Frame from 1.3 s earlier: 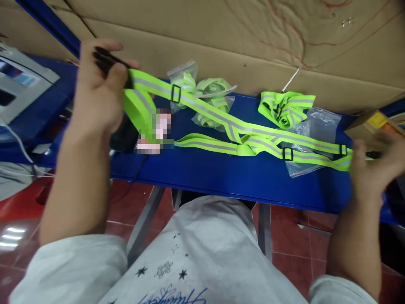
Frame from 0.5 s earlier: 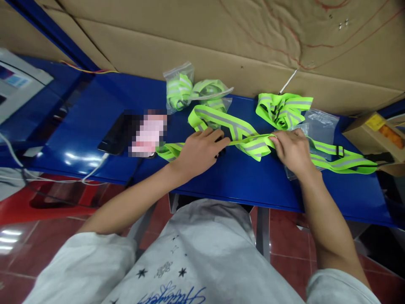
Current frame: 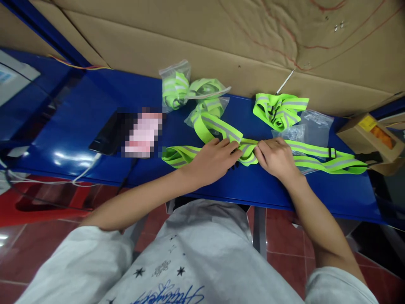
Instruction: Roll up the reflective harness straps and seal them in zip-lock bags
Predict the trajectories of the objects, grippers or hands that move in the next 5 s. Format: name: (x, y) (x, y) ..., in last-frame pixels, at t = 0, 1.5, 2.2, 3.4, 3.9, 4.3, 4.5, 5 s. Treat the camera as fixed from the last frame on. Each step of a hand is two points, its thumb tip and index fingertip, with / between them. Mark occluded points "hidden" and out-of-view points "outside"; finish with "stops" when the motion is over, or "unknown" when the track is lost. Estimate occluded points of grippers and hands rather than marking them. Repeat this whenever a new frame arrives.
neon green reflective harness with black buckle: (250, 150) (250, 156) (243, 150) hidden hidden (236, 166) (244, 168) (240, 169)
right hand: (256, 147)/(258, 152) (274, 181)/(275, 182) (254, 160)/(249, 148) unknown

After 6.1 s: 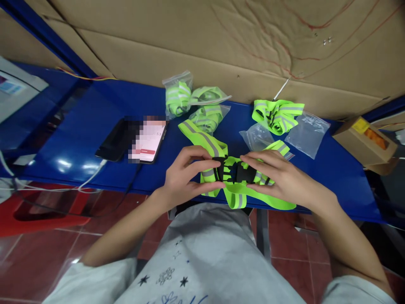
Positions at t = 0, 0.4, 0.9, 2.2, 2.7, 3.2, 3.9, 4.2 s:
neon green reflective harness with black buckle: (237, 176) (230, 176) (222, 178) (241, 164) (241, 161) (238, 163) (238, 169) (239, 167)
left hand: (225, 186)/(218, 164) (219, 191)/(210, 169) (226, 202)/(212, 174) (240, 107)/(234, 95) (225, 126)/(233, 120) (242, 137)/(246, 108) (240, 131)/(233, 115) (246, 135)/(238, 92)
right hand: (249, 185)/(239, 161) (244, 194)/(232, 168) (243, 193)/(229, 162) (265, 115)/(261, 118) (268, 112)/(272, 114) (251, 102)/(261, 114) (249, 127)/(253, 117) (263, 128)/(259, 99)

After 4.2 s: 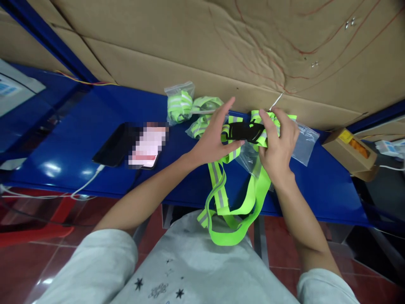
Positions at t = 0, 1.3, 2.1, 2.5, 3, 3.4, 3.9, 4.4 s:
neon green reflective harness with black buckle: (239, 173) (240, 168) (235, 166) (233, 168) (230, 167) (216, 140) (229, 161) (229, 169)
clear zip-lock bag: (251, 159) (251, 159) (251, 159) (251, 159) (251, 159) (246, 174) (289, 173) (289, 173)
left hand: (247, 144)/(240, 104) (242, 134)/(235, 134) (243, 131)/(242, 134) (244, 123)/(246, 132) (250, 146)/(249, 137) (210, 92)/(218, 87) (245, 134)/(242, 124) (249, 148)/(248, 141)
right hand: (262, 136)/(258, 111) (269, 140)/(255, 113) (248, 138)/(250, 141) (245, 144)/(242, 136) (235, 143)/(240, 149) (241, 171)/(238, 148) (265, 140)/(277, 95) (232, 137)/(233, 113)

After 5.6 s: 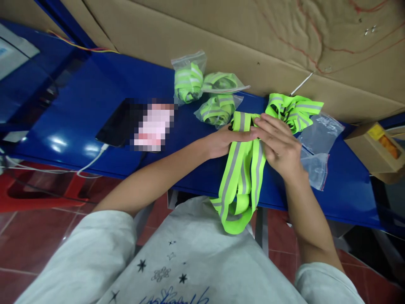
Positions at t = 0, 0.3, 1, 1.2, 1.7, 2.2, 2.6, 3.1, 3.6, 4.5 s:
neon green reflective harness with black buckle: (242, 166) (243, 164) (243, 162) (245, 162) (241, 164) (246, 160) (244, 154) (246, 161) (242, 157) (251, 151)
left hand: (262, 133)/(264, 130) (265, 147)/(263, 133) (258, 141)/(261, 133) (257, 139)/(265, 138) (261, 150)/(256, 149) (261, 135)/(269, 142) (263, 127)/(266, 137) (258, 140)/(264, 142) (261, 145)/(264, 143) (262, 148)/(258, 124)
right hand: (257, 143)/(247, 131) (258, 136)/(259, 115) (258, 132)/(256, 126) (257, 134)/(261, 126) (252, 142)/(255, 121) (268, 134)/(263, 121) (268, 142)/(260, 116) (254, 140)/(259, 120) (264, 139)/(257, 124) (258, 138)/(262, 122)

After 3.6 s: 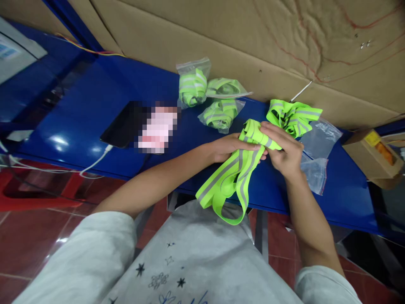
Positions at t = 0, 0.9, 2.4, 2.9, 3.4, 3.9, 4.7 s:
neon green reflective harness with black buckle: (244, 160) (253, 155) (264, 142) (262, 148) (253, 149) (252, 148) (261, 145)
left hand: (263, 149)/(265, 147) (264, 152)/(260, 128) (264, 137)/(266, 147) (262, 155)/(263, 147) (267, 154)/(265, 149) (263, 138)/(266, 136) (267, 166)/(269, 159)
right hand: (266, 143)/(259, 129) (260, 142)/(264, 126) (274, 137)/(285, 116) (268, 150)/(274, 124) (263, 152)/(256, 131) (269, 143)/(257, 128) (257, 147)/(267, 123)

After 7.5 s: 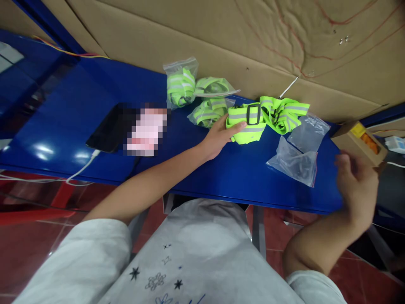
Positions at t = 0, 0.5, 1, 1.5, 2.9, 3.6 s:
neon green reflective harness with black buckle: (246, 122) (246, 125) (259, 167) (252, 158) (255, 139) (260, 154)
clear zip-lock bag: (294, 161) (294, 161) (281, 137) (260, 128) (272, 107) (286, 134)
left hand: (250, 123)/(245, 117) (251, 128)/(246, 119) (261, 170)/(264, 158) (256, 160)/(256, 149) (253, 145)/(248, 132) (246, 159)/(262, 144)
right hand: (334, 158)/(333, 151) (292, 188)/(286, 187) (272, 159)/(272, 158) (262, 144)/(261, 144) (278, 138)/(271, 127) (265, 145)/(267, 142)

